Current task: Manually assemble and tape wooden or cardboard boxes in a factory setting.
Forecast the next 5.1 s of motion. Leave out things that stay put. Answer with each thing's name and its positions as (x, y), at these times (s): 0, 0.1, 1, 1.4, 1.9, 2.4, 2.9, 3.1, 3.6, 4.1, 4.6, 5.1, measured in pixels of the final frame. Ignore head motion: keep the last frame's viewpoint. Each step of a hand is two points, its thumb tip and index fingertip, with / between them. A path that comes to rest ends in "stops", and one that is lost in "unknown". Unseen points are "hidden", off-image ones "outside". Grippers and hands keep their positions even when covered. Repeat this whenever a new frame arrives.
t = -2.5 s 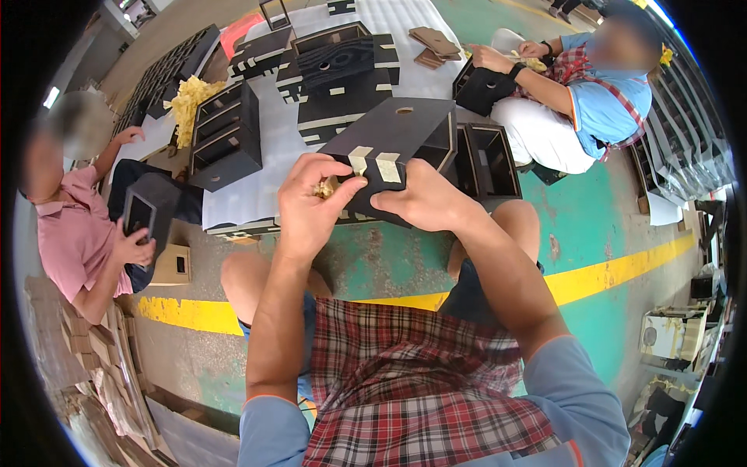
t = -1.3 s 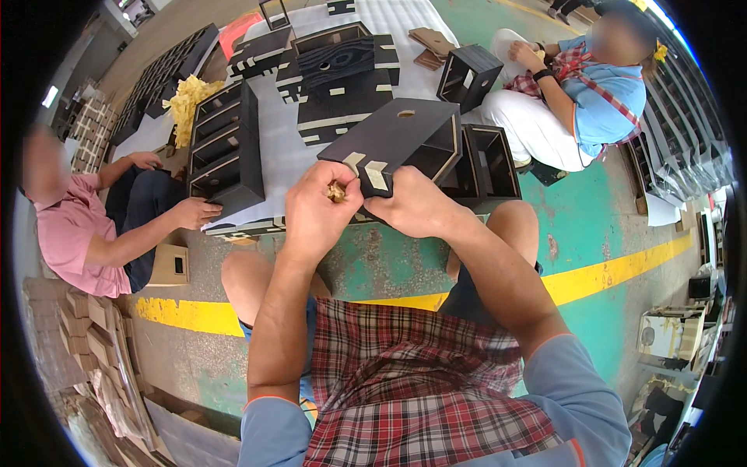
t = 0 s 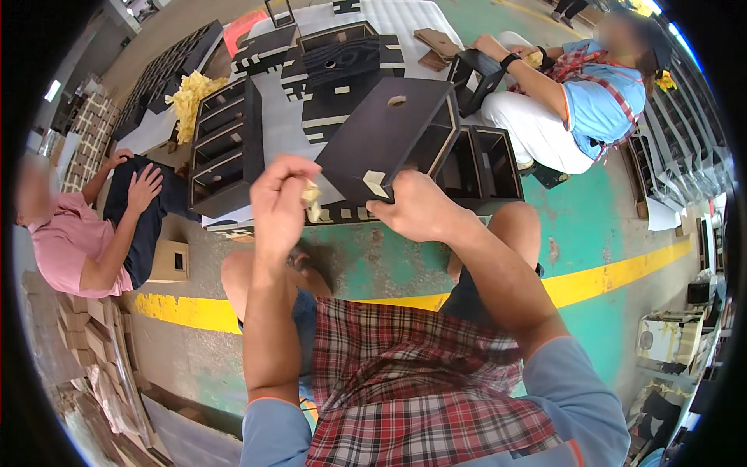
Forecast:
black wooden box with round hole: (389, 138) (394, 135) (380, 146) (393, 143) (428, 112) (437, 112) stops
crumpled wad of masking tape: (310, 200) (322, 203) (321, 216) (318, 217) (364, 209) (378, 215) (383, 209) (379, 210) (376, 207) (386, 213) stops
left hand: (300, 174)/(313, 171) (315, 171)/(326, 173) (319, 153)/(332, 154) (302, 151)/(320, 160) (364, 175)/(368, 188) (365, 171)/(382, 172) (369, 171)/(383, 170) (370, 174)/(383, 175) (363, 169)/(377, 172) (381, 172)/(383, 186) (380, 174)/(385, 182) (383, 188)/(381, 192)
right hand: (376, 209)/(381, 194) (374, 200)/(384, 190) (407, 214)/(377, 168) (412, 160)/(380, 135) (390, 162)/(392, 140) (380, 166)/(385, 154) (383, 161)/(387, 151) (383, 162)/(387, 152) (386, 162)/(389, 151) (396, 160)/(397, 148) (392, 158)/(393, 150) (401, 152)/(401, 138)

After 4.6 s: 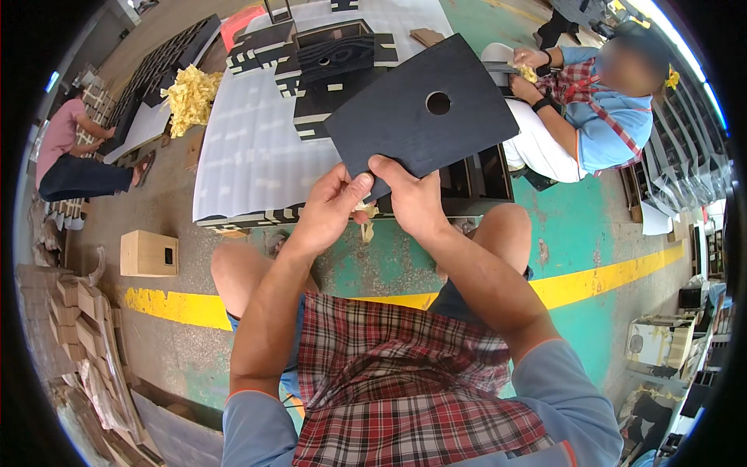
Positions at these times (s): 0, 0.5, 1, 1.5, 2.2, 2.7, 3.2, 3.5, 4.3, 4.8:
black wooden box with round hole: (420, 112) (425, 110) (444, 101) (378, 97) (349, 138) (347, 146) (350, 141) (351, 144) (352, 155) (353, 157)
crumpled wad of masking tape: (366, 218) (368, 217) (318, 186) (299, 194) (276, 176) (279, 184) (278, 178) (279, 182) stops
left hand: (365, 174)/(370, 182) (367, 188)/(365, 192) (302, 163)/(304, 160) (282, 153)/(298, 157) (310, 154)/(303, 144) (273, 151)/(277, 150) (300, 162)/(296, 145) (295, 163)/(293, 149) (294, 173)/(290, 168) (291, 175)/(288, 171)
right hand: (378, 159)/(379, 151) (387, 153)/(388, 139) (459, 115)/(439, 96) (385, 176)/(381, 143) (368, 204)/(353, 171) (366, 209)/(351, 176) (372, 205)/(353, 174) (374, 206)/(353, 176) (377, 211)/(355, 183) (376, 213)/(356, 184)

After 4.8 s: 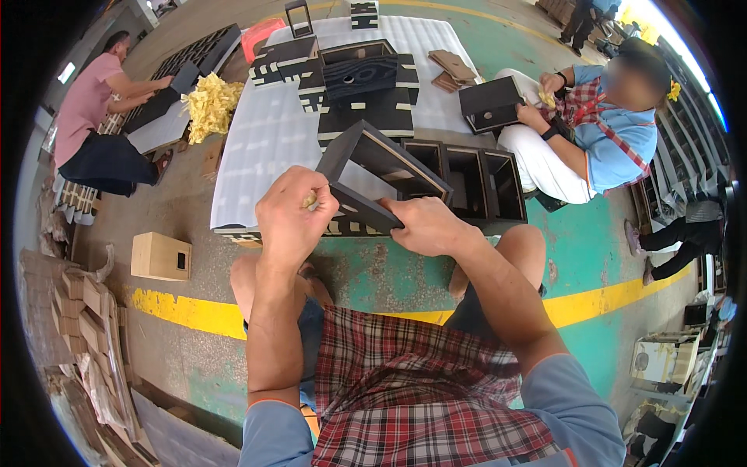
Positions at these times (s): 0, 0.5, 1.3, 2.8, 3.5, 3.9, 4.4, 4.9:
black wooden box with round hole: (381, 176) (372, 176) (440, 131) (376, 173) (262, 172) (254, 195) (265, 199) (265, 199)
crumpled wad of masking tape: (310, 202) (274, 191) (301, 200) hidden hidden hidden (324, 177) (326, 218)
left hand: (323, 191)/(321, 186) (279, 174)/(281, 167) (311, 182)/(308, 171) (350, 199)/(376, 199) (242, 158)/(227, 164) (234, 180)/(224, 186) (335, 157)/(331, 140) (326, 191)/(327, 182)
right hand: (399, 231)/(380, 202) (396, 230)/(378, 200) (508, 145)/(463, 137) (375, 260)/(356, 233) (442, 229)/(427, 221) (481, 203)/(469, 192) (408, 197)/(420, 182) (401, 210)/(406, 204)

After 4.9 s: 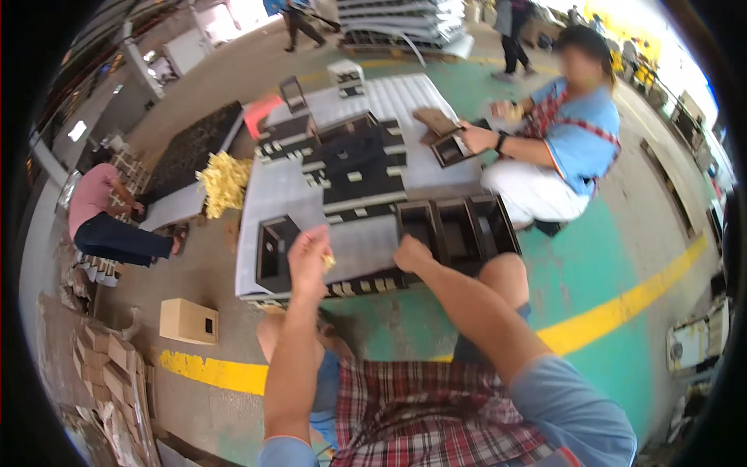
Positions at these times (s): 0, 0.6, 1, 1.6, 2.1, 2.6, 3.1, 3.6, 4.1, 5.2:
black wooden box with round hole: (278, 253) (277, 253) (307, 246) (374, 257) (376, 252) (376, 252) (376, 252) (376, 252) (376, 252) (330, 253)
crumpled wad of masking tape: (327, 260) hidden hidden hidden (302, 195) hidden hidden hidden hidden hidden
open black wooden box: (456, 233) (456, 233) (456, 233) (456, 233) (456, 233) (456, 233) (456, 233) (456, 233) (457, 238) (417, 248)
open black wooden box: (494, 228) (494, 228) (494, 228) (494, 228) (494, 228) (494, 228) (494, 228) (494, 228) (497, 227) (457, 242)
open black wooden box: (418, 233) (418, 233) (418, 233) (418, 233) (418, 233) (418, 233) (418, 233) (418, 233) (418, 233) (371, 246)
open black wooden box: (349, 140) (349, 140) (349, 140) (349, 140) (349, 140) (349, 140) (348, 126) (323, 143) (270, 220) (258, 246)
open black wooden box: (460, 144) (460, 144) (460, 144) (460, 144) (460, 144) (460, 144) (362, 149) (356, 167) (322, 229) (293, 250)
left hand: (323, 237)/(324, 229) (297, 259)/(277, 257) (315, 252)/(304, 255) (387, 241)/(382, 236) (300, 178)/(303, 175) (314, 132)/(315, 125) (341, 153)/(333, 135) (322, 173)/(310, 164) (289, 240)/(274, 242) (281, 265)/(274, 257)
right hand: (400, 251)/(404, 247) (411, 239)/(418, 224) (432, 240)/(439, 225) (431, 249)/(440, 229) (418, 245)/(417, 221) (411, 271)/(403, 244) (413, 279)/(404, 253) (429, 250)/(429, 227) (456, 220)/(470, 212) (432, 251)/(439, 246)

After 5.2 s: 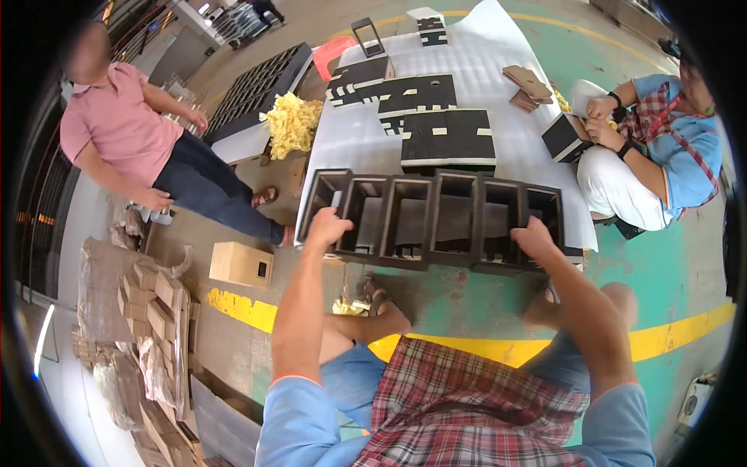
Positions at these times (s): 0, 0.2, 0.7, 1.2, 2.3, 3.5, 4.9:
black wooden box with round hole: (406, 222) (362, 220) (343, 203) (334, 213) (340, 203) (340, 203) hidden
open black wooden box: (498, 225) (453, 228) (432, 218) (422, 218) (409, 204) (396, 209) (390, 211)
open black wooden box: (542, 228) (500, 227) (473, 219) (464, 221) (451, 213) (441, 217) (440, 222)
open black wooden box: (453, 219) (407, 219) (382, 204) (376, 205) (325, 171) (325, 171) hidden
open black wooden box: (324, 205) (294, 207) (290, 186) (282, 198) (308, 132) (308, 132) hidden
open black wooden box: (365, 217) (324, 214) (313, 196) (306, 208) (314, 150) (314, 150) hidden
left hand: (350, 226)/(342, 216) (313, 228)/(311, 219) (307, 207)/(302, 199) (298, 216)/(289, 197) (414, 223)/(394, 212) (446, 266)/(442, 242) (421, 222)/(404, 218)
right hand: (515, 232)/(522, 227) (466, 236)/(481, 236) (439, 228)/(460, 228) (423, 221)/(444, 229) (423, 227)/(419, 216) (473, 256)/(469, 224) (474, 263)/(471, 235)

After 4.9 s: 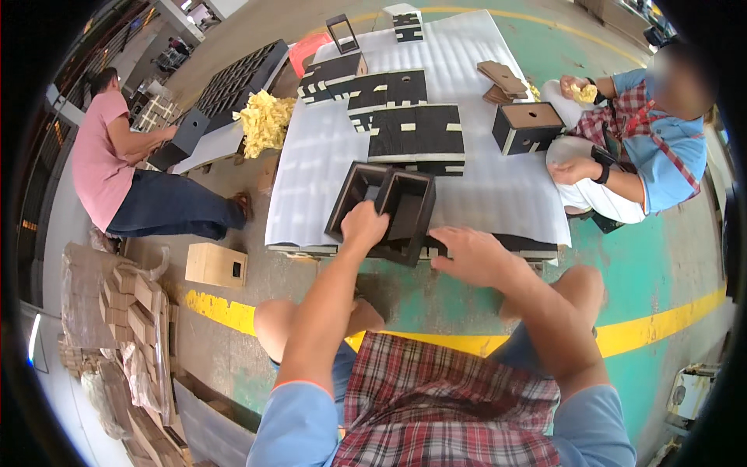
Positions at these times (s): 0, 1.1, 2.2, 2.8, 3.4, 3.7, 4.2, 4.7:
open black wooden box: (356, 204) hidden (280, 195) stops
open black wooden box: (405, 216) (320, 184) stops
black box with masking tape strips: (393, 137) (393, 137) (393, 137) (390, 142) (392, 167) (392, 167) (390, 170) (391, 189)
left hand: (387, 216)/(371, 211) (294, 97)/(320, 69) (464, 128)/(465, 129) (372, 156)/(365, 162) (393, 192)/(390, 195) (370, 168)/(361, 165) (366, 157)/(347, 149) (362, 186)/(350, 176)
right hand: (437, 258)/(436, 231) (454, 257)/(455, 230) (404, 322)/(409, 307) (412, 295)/(404, 282) (408, 273)/(408, 268) (421, 258)/(421, 255) (412, 203)/(426, 195) (411, 195)/(420, 203)

